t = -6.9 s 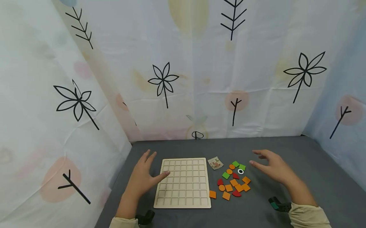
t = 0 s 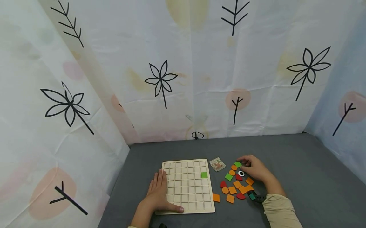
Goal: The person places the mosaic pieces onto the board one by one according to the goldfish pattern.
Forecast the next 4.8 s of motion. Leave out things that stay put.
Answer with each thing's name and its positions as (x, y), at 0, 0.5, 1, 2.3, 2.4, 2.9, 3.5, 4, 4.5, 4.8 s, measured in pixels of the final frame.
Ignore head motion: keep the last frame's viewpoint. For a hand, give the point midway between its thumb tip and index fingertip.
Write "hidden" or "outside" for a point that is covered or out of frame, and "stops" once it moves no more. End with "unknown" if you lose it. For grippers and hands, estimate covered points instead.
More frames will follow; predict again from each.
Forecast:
green square tile: (238, 165) (238, 161) (220, 163) (197, 176) stops
right hand: (238, 166) (239, 164) (222, 165) (198, 177) (199, 176) (203, 177) (206, 173) (227, 167) (228, 174) (227, 178)

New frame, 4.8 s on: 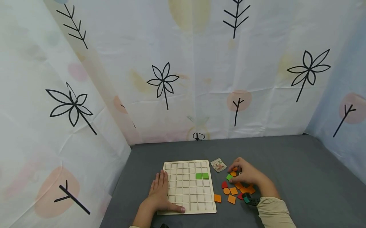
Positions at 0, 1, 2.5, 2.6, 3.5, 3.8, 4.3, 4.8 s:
green square tile: (229, 177) (229, 177) (202, 171) (201, 171) stops
right hand: (229, 179) (229, 180) (201, 172) (200, 171) (197, 171) (197, 170) (204, 167) (222, 164)

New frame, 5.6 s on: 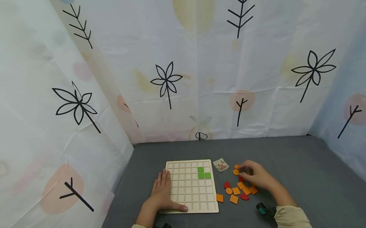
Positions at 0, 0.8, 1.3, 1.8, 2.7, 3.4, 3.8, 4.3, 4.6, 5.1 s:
orange square tile: (254, 183) (254, 183) (255, 184) (256, 183) (213, 176) (194, 183) stops
right hand: (238, 173) (253, 185) (254, 186) (254, 186) (212, 179) (192, 185) (193, 185) (195, 184) (198, 184) (213, 185)

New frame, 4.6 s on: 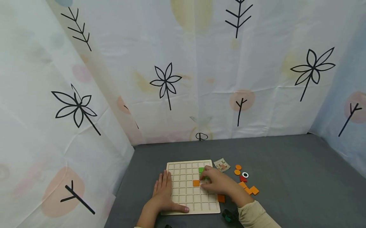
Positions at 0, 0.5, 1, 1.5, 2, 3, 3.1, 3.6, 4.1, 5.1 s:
orange square tile: (254, 190) (255, 190) (255, 190) (255, 190) (255, 191) (240, 181) (236, 182) (214, 185) (198, 189) (196, 190)
right hand: (199, 185) (214, 185) (241, 188) (251, 192) (253, 194) (239, 186) (236, 186) (213, 188) (198, 192) (195, 194)

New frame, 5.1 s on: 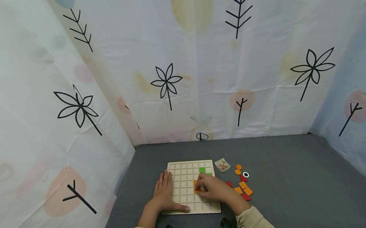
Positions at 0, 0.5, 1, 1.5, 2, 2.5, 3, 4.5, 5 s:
right hand: (196, 194) (199, 194) (207, 189) (226, 187) (236, 190) (243, 190) stops

